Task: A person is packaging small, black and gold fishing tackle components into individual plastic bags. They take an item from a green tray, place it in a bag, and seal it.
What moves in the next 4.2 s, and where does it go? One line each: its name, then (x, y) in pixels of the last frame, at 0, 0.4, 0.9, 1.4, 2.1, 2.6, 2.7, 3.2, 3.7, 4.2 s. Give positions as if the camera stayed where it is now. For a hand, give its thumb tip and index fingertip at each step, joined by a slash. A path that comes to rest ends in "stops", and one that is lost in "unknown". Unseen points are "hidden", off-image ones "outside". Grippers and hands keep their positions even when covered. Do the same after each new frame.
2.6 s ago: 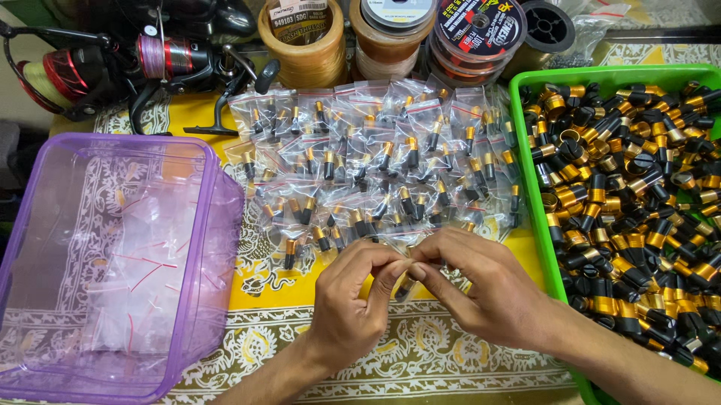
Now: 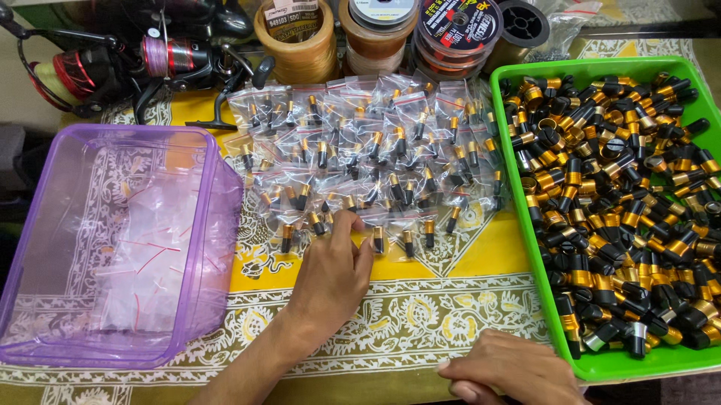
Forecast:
small clear zip bag: hidden hidden hidden hidden hidden hidden hidden hidden (300, 280) (398, 240)
left hand: (370, 246)/(367, 235) (373, 245)/(365, 236) (403, 374)/(419, 368) unknown
right hand: (449, 376)/(437, 370) (407, 314)/(402, 273) (406, 312)/(405, 267) (392, 326)/(392, 288) (391, 326)/(390, 294) (389, 317)/(391, 296) (391, 317)/(391, 296) (403, 310)/(402, 289) (417, 319)/(409, 281) (571, 189)/(557, 184)

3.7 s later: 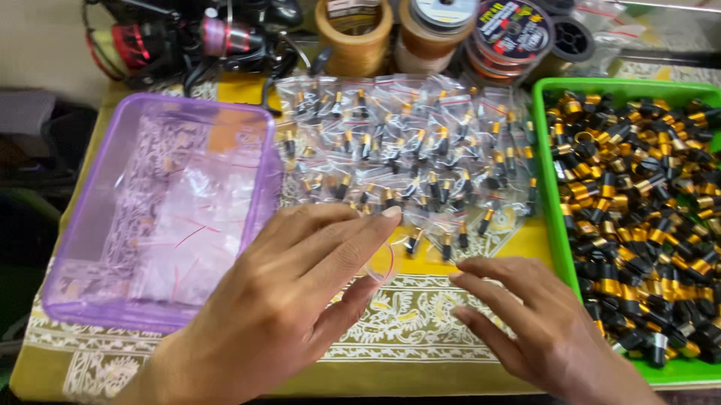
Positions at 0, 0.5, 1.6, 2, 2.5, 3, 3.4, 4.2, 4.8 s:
small clear zip bag: (380, 262) (423, 239) (408, 235) (419, 237) (437, 241) (443, 235) (441, 239) (442, 246) (440, 261)
black and gold cap: hidden hidden (597, 246) (585, 225) (466, 237) (445, 238) (442, 242) (441, 249) (439, 267)
left hand: (377, 274)/(390, 217) (448, 252)/(451, 221) (438, 243)/(432, 209) (442, 248)/(439, 211) (452, 252)/(449, 216) (449, 247)/(443, 213) (459, 251)/(449, 217) (447, 236)/(443, 238) (447, 241)/(444, 244)
right hand: (460, 315)/(456, 277) (613, 204)/(598, 197) (628, 238)/(619, 238) (613, 223)/(600, 207) (480, 248)/(487, 231) (470, 248)/(469, 229) (466, 244)/(460, 231) (468, 244)/(462, 234) (458, 247)/(463, 244)

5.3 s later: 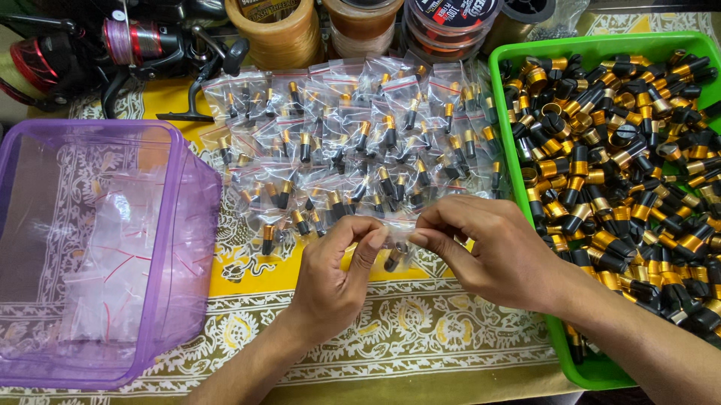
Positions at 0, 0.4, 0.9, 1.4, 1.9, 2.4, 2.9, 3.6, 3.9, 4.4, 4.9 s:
small clear zip bag: (395, 246) (383, 238) (374, 245) (374, 245) (374, 245) (374, 245) (374, 245) (374, 245) (374, 245) hidden hidden
black and gold cap: (394, 258) (378, 250) (372, 251) (372, 251) (372, 251) (372, 251) (372, 251) (372, 251) (372, 251) hidden hidden
left hand: (382, 240)/(386, 235) (368, 231)/(374, 217) (326, 232)/(328, 226) (332, 233)/(322, 233) (337, 284)/(319, 280) (67, 275)/(75, 263) (49, 296)/(88, 278) outside (232, 331)/(198, 272) (406, 257)/(405, 227) (377, 245)/(384, 229)
right hand: (414, 239)/(425, 238) (412, 231)/(423, 234) (417, 226)/(427, 231) (402, 261)/(400, 247) (405, 272)/(388, 237) (424, 251)/(403, 222) (425, 244)/(411, 217) (422, 252)/(403, 219) (416, 262)/(398, 222) (388, 283)/(363, 239) (408, 246)/(376, 234)

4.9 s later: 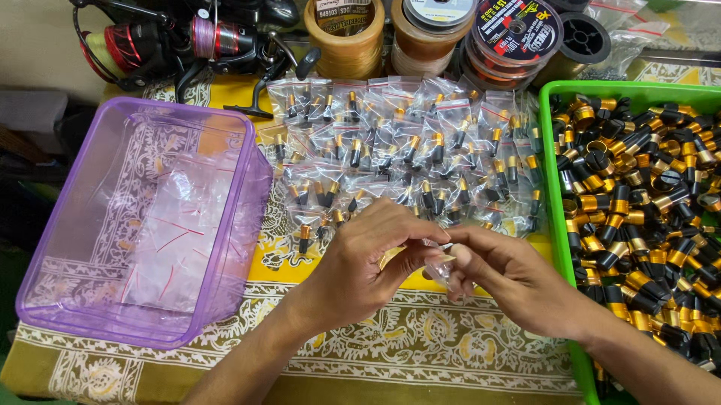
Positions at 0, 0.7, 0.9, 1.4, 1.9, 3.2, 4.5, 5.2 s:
small clear zip bag: (439, 264) (434, 257) (432, 266) (429, 259) (444, 274) (444, 272) (445, 249) (438, 250)
black and gold cap: hidden hidden hidden hidden hidden outside (438, 257) (433, 260)
left hand: (436, 253)/(445, 239) (443, 280)/(457, 237) (429, 288)/(453, 245) (444, 288)/(437, 242) (455, 295)/(452, 254) (457, 296)/(447, 250) (459, 281)/(447, 232) (438, 242)/(439, 241)
right hand: (457, 260)/(422, 245) (454, 265)/(439, 269) (456, 271)/(445, 279) (628, 212)/(596, 190) outside (714, 226)/(711, 224) (447, 270)/(443, 268) (460, 253)/(454, 248)

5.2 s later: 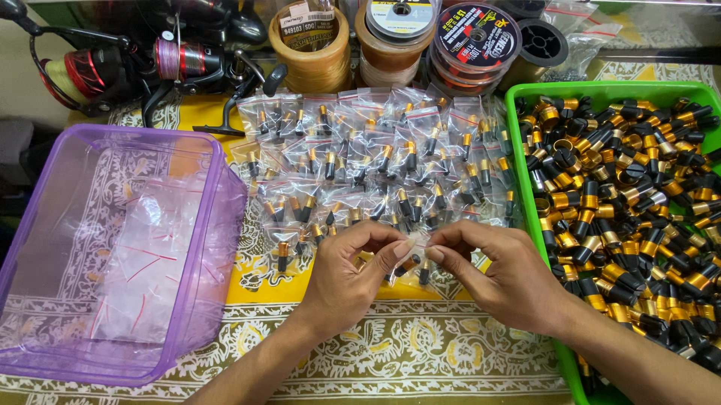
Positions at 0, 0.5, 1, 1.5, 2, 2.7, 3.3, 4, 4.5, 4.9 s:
small clear zip bag: (410, 255) (417, 262) (420, 278) (414, 265) (391, 246) (417, 247) (414, 251) stops
black and gold cap: (406, 266) (416, 274) (417, 285) (405, 282) (387, 253) (412, 252) (410, 256) (406, 261) stops
left hand: (408, 248)/(411, 246) (416, 257)/(419, 256) (421, 265)/(425, 264) (401, 251)/(404, 244) (380, 229)/(378, 227) (403, 227)/(412, 211) (401, 238)/(402, 221) (96, 262)/(147, 236) (133, 271)/(156, 267) (114, 266)/(141, 265)
right hand: (432, 257)/(427, 252) (430, 264)/(426, 260) (425, 271)/(427, 268) (436, 264)/(449, 265) (440, 260)/(453, 263) (432, 268)/(447, 267) (420, 285)/(415, 247) (428, 283)/(414, 248) (434, 275)/(423, 243) (442, 261)/(436, 236)

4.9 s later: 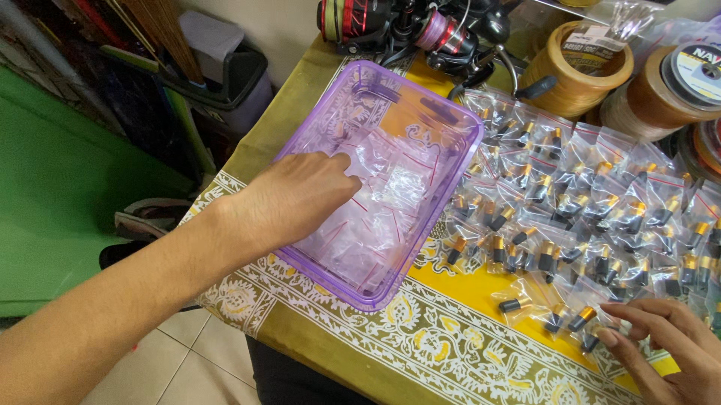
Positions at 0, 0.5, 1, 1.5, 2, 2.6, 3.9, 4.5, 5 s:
small clear zip bag: hidden hidden hidden hidden (492, 256) (674, 361) (640, 349) stops
left hand: (314, 189)/(333, 198) (321, 206)/(337, 188) (339, 182)/(355, 179) (350, 215)/(354, 173) (507, 273)/(508, 233) outside (633, 382)/(662, 325) (641, 381)/(659, 335) (648, 385)/(658, 334)
right hand: (602, 334)/(602, 306) (603, 335)/(604, 306) (611, 346)/(607, 307) (607, 343)/(602, 307) (645, 350)/(644, 310) (693, 351)/(646, 297) outside outside outside

